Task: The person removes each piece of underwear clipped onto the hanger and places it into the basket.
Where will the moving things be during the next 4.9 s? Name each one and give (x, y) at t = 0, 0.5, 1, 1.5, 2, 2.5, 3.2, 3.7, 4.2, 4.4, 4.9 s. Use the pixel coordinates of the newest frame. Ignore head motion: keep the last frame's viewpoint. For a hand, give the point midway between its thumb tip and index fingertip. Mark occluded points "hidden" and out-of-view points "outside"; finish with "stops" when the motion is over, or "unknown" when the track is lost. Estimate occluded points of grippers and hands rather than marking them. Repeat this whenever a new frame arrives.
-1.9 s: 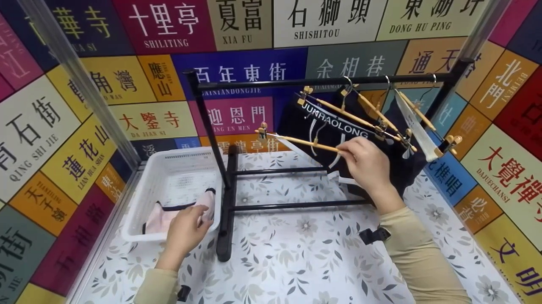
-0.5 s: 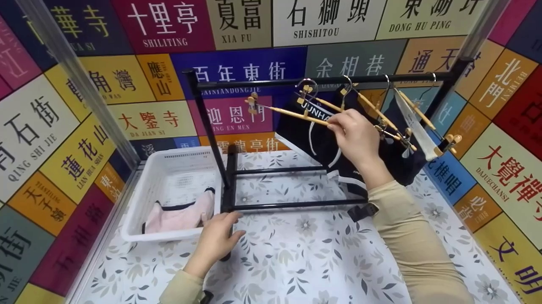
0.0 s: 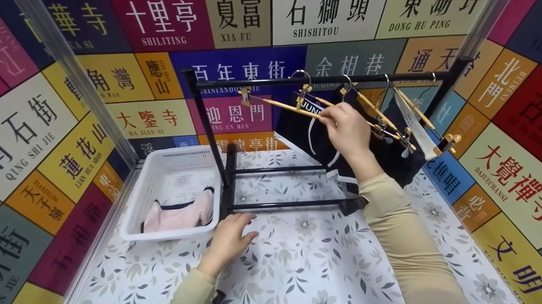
wooden clip hanger: (329, 103) (329, 103) (329, 103) (329, 103) (329, 103) (329, 103) (329, 103) (329, 103) (342, 110) stops
black JUNHAOLONG boxer briefs: (322, 139) (322, 139) (322, 139) (322, 139) (322, 139) (322, 139) (322, 139) (322, 139) (334, 145) stops
left hand: (262, 220) (273, 224) (283, 228) (293, 227) (299, 224) (301, 218) (300, 206) (298, 199) (298, 191) (298, 187) (299, 179)
right hand: (326, 113) (319, 111) (314, 112) (312, 119) (313, 121) (321, 122) (358, 115) (366, 119) (373, 121) (376, 121) (378, 120)

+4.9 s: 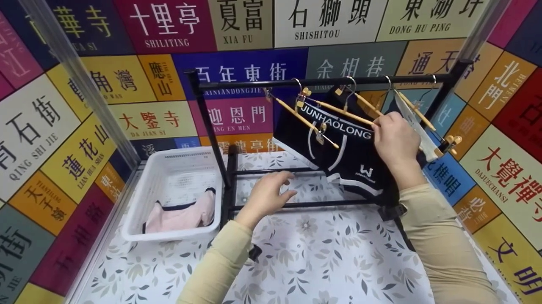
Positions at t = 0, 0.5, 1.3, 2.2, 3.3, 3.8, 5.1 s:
wooden clip hanger: (346, 113) (347, 106) (347, 122) (345, 156) (323, 180) (317, 188) (307, 197)
black JUNHAOLONG boxer briefs: (337, 147) (337, 139) (341, 154) (336, 183) (317, 201) (313, 208) (310, 219)
left hand: (300, 180) (299, 169) (290, 162) (279, 154) (280, 166) (274, 180) (265, 193)
right hand: (379, 122) (384, 117) (385, 129) (380, 163) (360, 185) (354, 189) (341, 194)

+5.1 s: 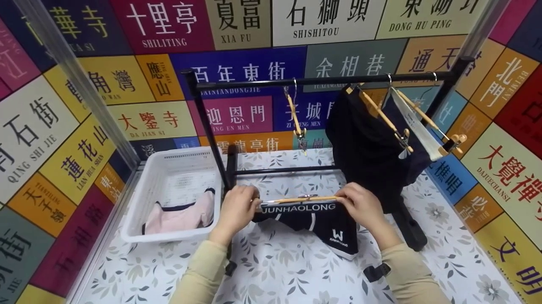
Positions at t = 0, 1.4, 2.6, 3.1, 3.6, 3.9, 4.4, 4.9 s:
wooden clip hanger: (305, 199) (301, 200) (295, 190) (289, 189) (287, 190) stops
black JUNHAOLONG boxer briefs: (308, 221) (308, 225) (300, 225) stops
right hand: (341, 194) (337, 196) (330, 185) (326, 182) stops

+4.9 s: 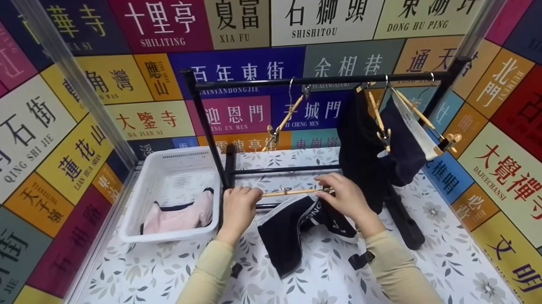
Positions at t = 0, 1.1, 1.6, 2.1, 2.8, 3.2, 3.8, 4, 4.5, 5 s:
wooden clip hanger: (285, 193) (282, 196) (282, 197) (279, 196) (273, 194) (273, 195) (272, 198) (272, 199) (275, 201) (281, 203)
left hand: (266, 190) (263, 194) (264, 194) (262, 194) (255, 193) (255, 193) (255, 196) (255, 197) (257, 198) (262, 200)
right hand: (321, 183) (325, 187) (325, 186) (322, 186) (315, 184) (315, 186) (314, 188) (314, 189) (315, 190) (311, 195)

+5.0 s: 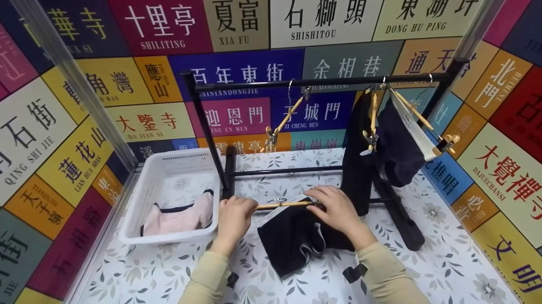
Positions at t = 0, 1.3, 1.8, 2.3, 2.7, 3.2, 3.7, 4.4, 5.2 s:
wooden clip hanger: (280, 204) (293, 205) (302, 197) (310, 193) (316, 192) (319, 192) stops
left hand: (262, 202) (272, 202) (278, 202) (289, 212) (297, 219) (306, 219) (310, 223) (310, 232) (308, 238)
right hand: (311, 196) (322, 199) (331, 196) (339, 194) (344, 194) (347, 195) stops

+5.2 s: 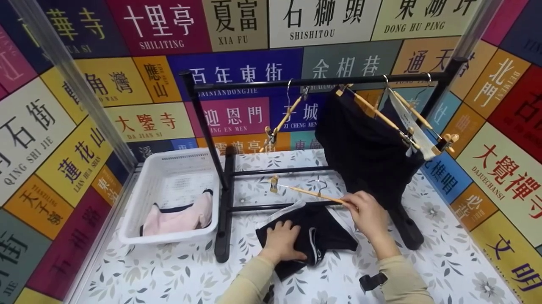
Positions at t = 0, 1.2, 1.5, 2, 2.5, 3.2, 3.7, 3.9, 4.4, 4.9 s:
wooden clip hanger: (319, 195) (319, 196) (319, 196) (322, 192) (325, 190) (327, 188) (329, 183) (332, 181) (339, 174) (346, 171)
black JUNHAOLONG boxer briefs: (309, 235) (315, 234) (315, 234) (315, 235) (310, 230) (279, 213) (255, 192) (239, 184) (205, 179) (184, 177)
left hand: (307, 238) (304, 236) (302, 236) (300, 235) (288, 223) (267, 194) (238, 173) (222, 167) (187, 162) (158, 165)
right hand: (347, 198) (346, 198) (346, 198) (350, 195) (352, 194) (355, 193) (358, 189) (360, 186) (369, 180) (376, 176)

